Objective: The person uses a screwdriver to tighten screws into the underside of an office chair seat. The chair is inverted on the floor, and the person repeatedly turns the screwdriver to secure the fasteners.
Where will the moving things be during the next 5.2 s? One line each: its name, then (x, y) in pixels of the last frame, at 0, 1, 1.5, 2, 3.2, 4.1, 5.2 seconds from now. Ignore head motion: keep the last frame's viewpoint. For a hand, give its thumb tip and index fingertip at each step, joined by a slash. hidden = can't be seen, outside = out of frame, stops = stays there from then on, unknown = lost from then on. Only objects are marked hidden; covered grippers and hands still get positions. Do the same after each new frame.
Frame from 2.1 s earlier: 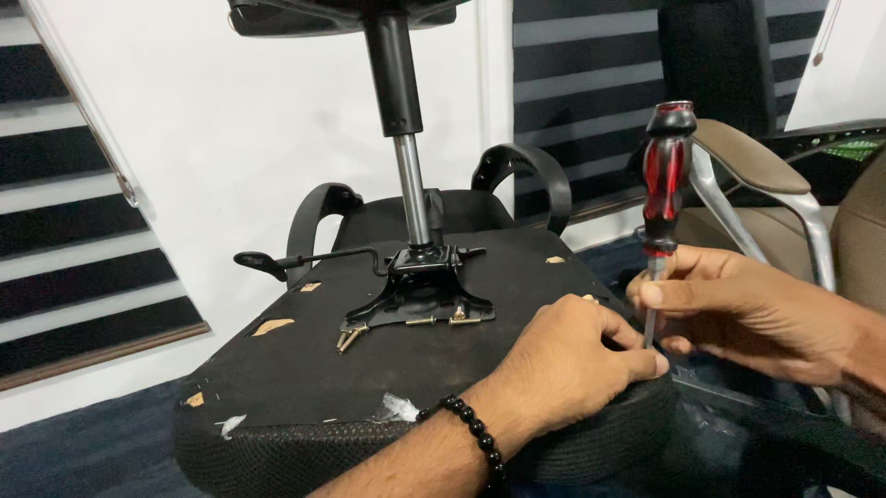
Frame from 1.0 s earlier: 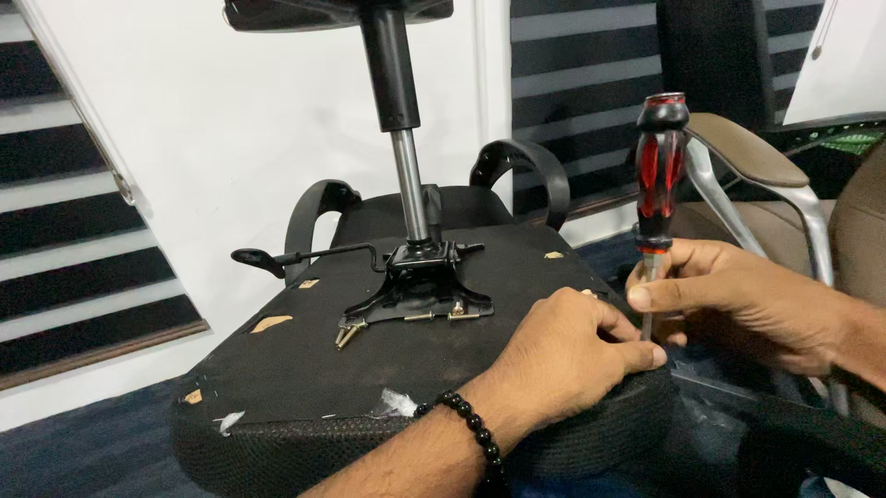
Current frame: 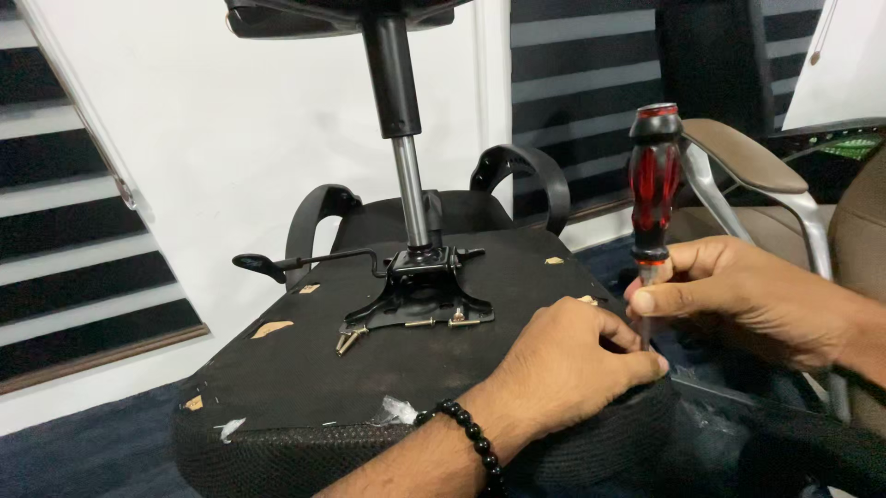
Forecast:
red and black screwdriver: (651, 224) (645, 220) (671, 218) (704, 208) (619, 272) (612, 281) (612, 286)
left hand: (659, 372)/(639, 369) (659, 366)/(638, 377) (633, 336)/(636, 350) (599, 399)/(587, 384) (502, 415)/(464, 337) (458, 339)/(436, 312) (472, 394)/(476, 388)
right hand: (640, 294)/(647, 307) (630, 221)/(630, 226) (664, 204)/(670, 223) (709, 171)/(697, 203) (626, 239)/(608, 269) (628, 244)/(602, 268) (624, 252)/(601, 273)

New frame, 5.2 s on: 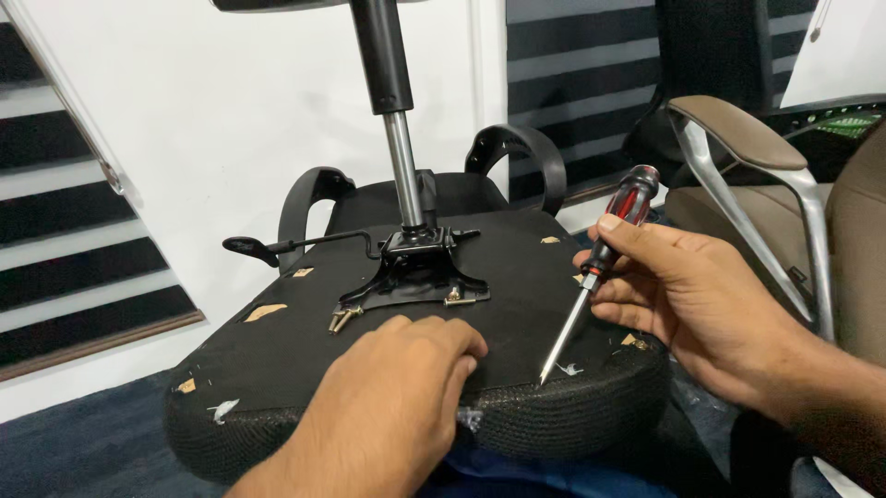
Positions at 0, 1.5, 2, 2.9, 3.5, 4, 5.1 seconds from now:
red and black screwdriver: (604, 260) (618, 238) (630, 237) (633, 213) (599, 234) (658, 186) (672, 193)
small metal screw: hidden hidden (368, 314) (367, 306) (366, 302) (390, 329) (550, 300)
left hand: (466, 367)/(471, 363) (422, 342)/(427, 330) (364, 290)/(359, 293) (283, 258)/(288, 246) (361, 276)/(352, 280) (387, 310)/(376, 311) (543, 288)/(543, 283)
right hand: (616, 225)/(593, 248) (644, 200)/(620, 227) (648, 186)/(622, 212) (662, 173)/(635, 189) (609, 212)/(592, 222) (649, 174)/(661, 158) (683, 170)/(680, 165)

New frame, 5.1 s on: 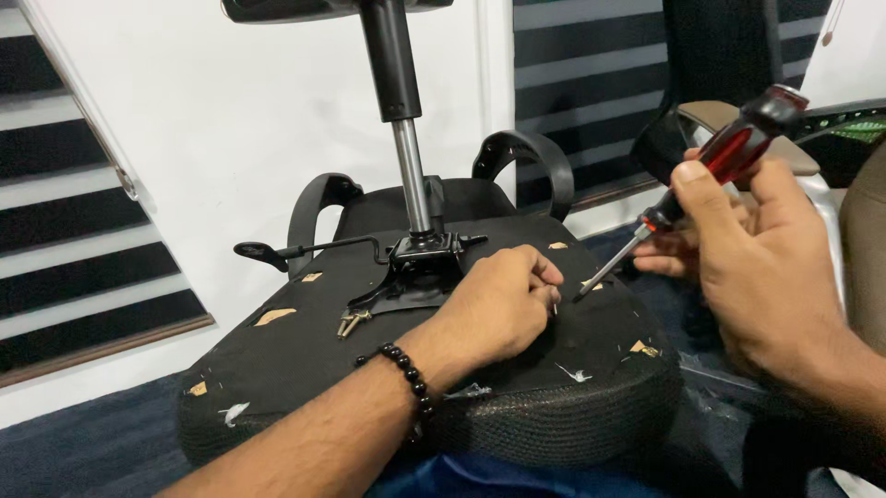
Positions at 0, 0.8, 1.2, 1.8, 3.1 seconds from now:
red and black screwdriver: (678, 201) (683, 214) (682, 212) (720, 194) (713, 191)
small metal screw: (555, 307) hidden hidden (604, 294) (602, 281)
left hand: (549, 294)/(548, 289) (572, 294)/(567, 288) (587, 290)/(583, 288) (596, 284)/(593, 284) (600, 274)/(607, 267)
right hand: (689, 178)/(687, 172) (692, 184)/(687, 189) (692, 185)/(687, 188) (732, 160)/(732, 161) (716, 173)/(721, 163)

